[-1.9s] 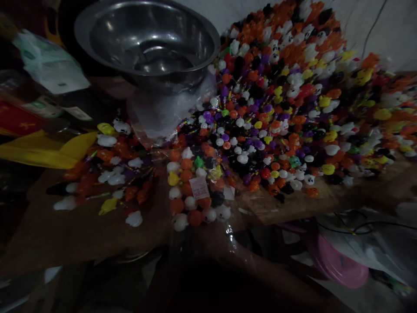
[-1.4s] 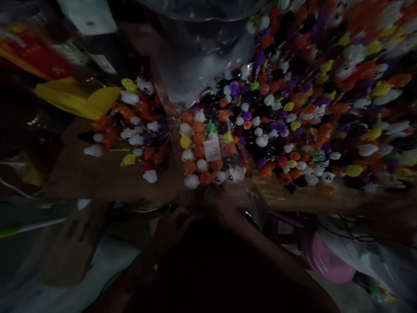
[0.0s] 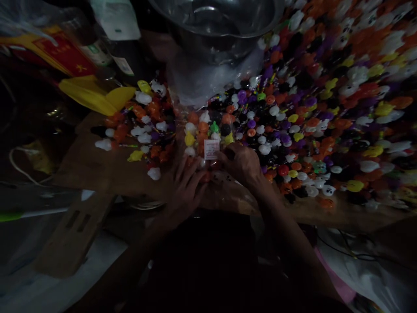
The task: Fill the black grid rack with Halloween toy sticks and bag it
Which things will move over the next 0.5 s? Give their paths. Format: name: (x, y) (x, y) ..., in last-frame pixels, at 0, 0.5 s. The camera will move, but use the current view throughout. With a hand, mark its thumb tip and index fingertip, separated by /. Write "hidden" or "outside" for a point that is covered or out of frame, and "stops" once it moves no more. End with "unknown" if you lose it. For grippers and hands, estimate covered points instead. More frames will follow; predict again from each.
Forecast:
left hand: (206, 184)/(208, 169) (210, 176)/(212, 156)
right hand: (219, 151)/(223, 156) (248, 151)/(244, 156)

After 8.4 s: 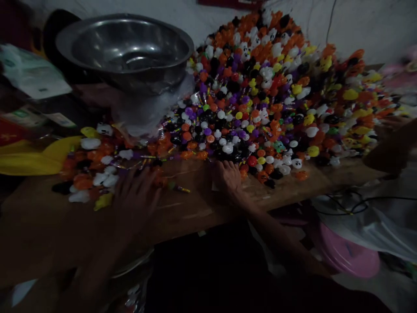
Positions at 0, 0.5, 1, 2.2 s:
orange pumpkin toy stick: (158, 179) (176, 184) (170, 173) (170, 175)
purple toy stick: hidden (236, 170) (177, 184) (183, 182)
left hand: (161, 188)/(159, 170) (179, 183)/(177, 170) (198, 180)/(191, 178) (201, 170)/(193, 153)
right hand: (210, 172)/(213, 167) (227, 165)/(227, 160) (239, 156)/(236, 147) (229, 141)/(232, 139)

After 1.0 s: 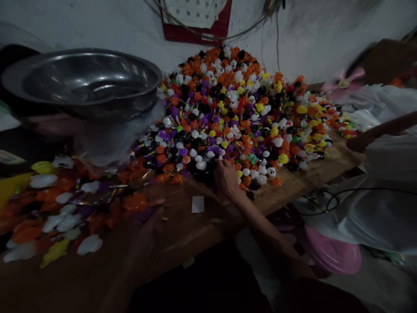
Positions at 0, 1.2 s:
left hand: (168, 205)/(163, 203) (168, 196)/(162, 177)
right hand: (215, 170)/(211, 162) (194, 162)/(200, 158)

